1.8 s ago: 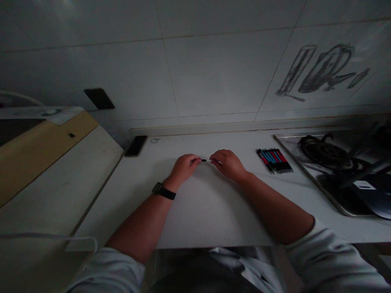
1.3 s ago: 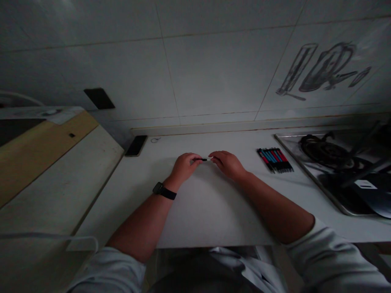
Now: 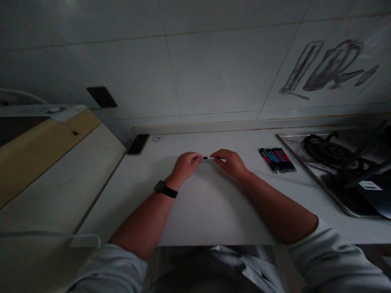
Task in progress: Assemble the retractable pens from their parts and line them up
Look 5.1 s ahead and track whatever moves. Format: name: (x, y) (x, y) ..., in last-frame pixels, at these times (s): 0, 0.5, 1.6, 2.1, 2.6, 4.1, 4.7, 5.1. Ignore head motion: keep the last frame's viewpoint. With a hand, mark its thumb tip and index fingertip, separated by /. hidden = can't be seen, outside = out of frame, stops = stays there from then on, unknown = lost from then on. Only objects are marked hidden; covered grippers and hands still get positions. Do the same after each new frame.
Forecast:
white pen with black grip: (210, 158) (209, 158) (209, 159) (209, 160) (209, 160) (228, 154) (230, 152) (257, 140)
right hand: (215, 159)/(210, 158) (214, 160)/(210, 156) (213, 161)/(212, 162) (212, 162)/(212, 160) (213, 163)/(212, 160) (229, 142)/(230, 138) (232, 140)/(232, 136) (261, 127)/(264, 119)

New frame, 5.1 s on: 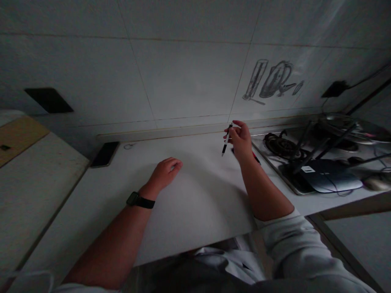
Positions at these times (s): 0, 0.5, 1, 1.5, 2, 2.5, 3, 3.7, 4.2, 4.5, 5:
white pen with black grip: (227, 141) (236, 157) (235, 159) (236, 159) (236, 157) (236, 157) (236, 157) (236, 157) hidden hidden hidden
bunch of colored retractable pens: (254, 158) (254, 158) (254, 158) (254, 158) (254, 158) (254, 158) (254, 158) (254, 158) (254, 158) (242, 157) (195, 163)
left hand: (181, 164)/(182, 167) (181, 165)/(182, 167) (181, 166)/(182, 166) (181, 167)/(182, 167) (181, 167)/(183, 167) (182, 170)/(184, 169) (183, 173)/(184, 170) (180, 166)/(182, 167) (180, 166)/(182, 167) (181, 167)/(182, 168) (185, 166)/(183, 157)
right hand: (229, 129)/(232, 122) (232, 148)/(230, 145) (231, 151)/(230, 148) (233, 153)/(230, 149) (200, 160)/(194, 154) (193, 171)/(190, 171) (193, 172)/(189, 171) (231, 135)/(231, 125) (234, 158)/(248, 145) (236, 159)/(240, 155) (197, 164)/(197, 158)

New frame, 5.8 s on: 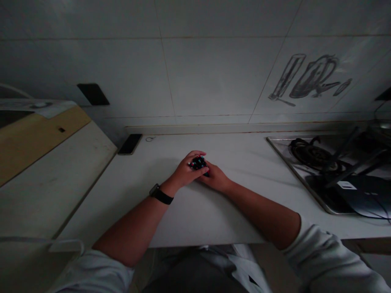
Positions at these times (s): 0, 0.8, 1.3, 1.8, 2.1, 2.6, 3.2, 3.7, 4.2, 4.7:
bunch of colored retractable pens: (199, 164) (198, 163) (195, 163) (196, 162) (198, 164) (193, 161) (202, 167) (203, 171) (199, 161) (196, 162)
red pen with black grip: hidden hidden (207, 162) (207, 162) (209, 162) (214, 167) (214, 180) stops
blue pen with black grip: hidden hidden hidden hidden hidden hidden hidden hidden (230, 155) (220, 180)
left hand: (206, 169)/(206, 159) (204, 166)/(200, 160) (205, 165)/(200, 158) (201, 163)/(198, 155) (203, 167)/(203, 157) (200, 162)/(198, 152) (196, 169)/(209, 157) (196, 171)/(208, 164) (197, 164)/(201, 149) (201, 164)/(198, 154)
right hand: (197, 176)/(195, 165) (202, 171)/(204, 171) (206, 166)/(206, 167) (205, 166)/(206, 166) (206, 166)/(205, 165) (214, 170)/(211, 162) (211, 161)/(207, 159) (208, 167)/(203, 166) (235, 140)/(232, 138) (213, 167)/(212, 167)

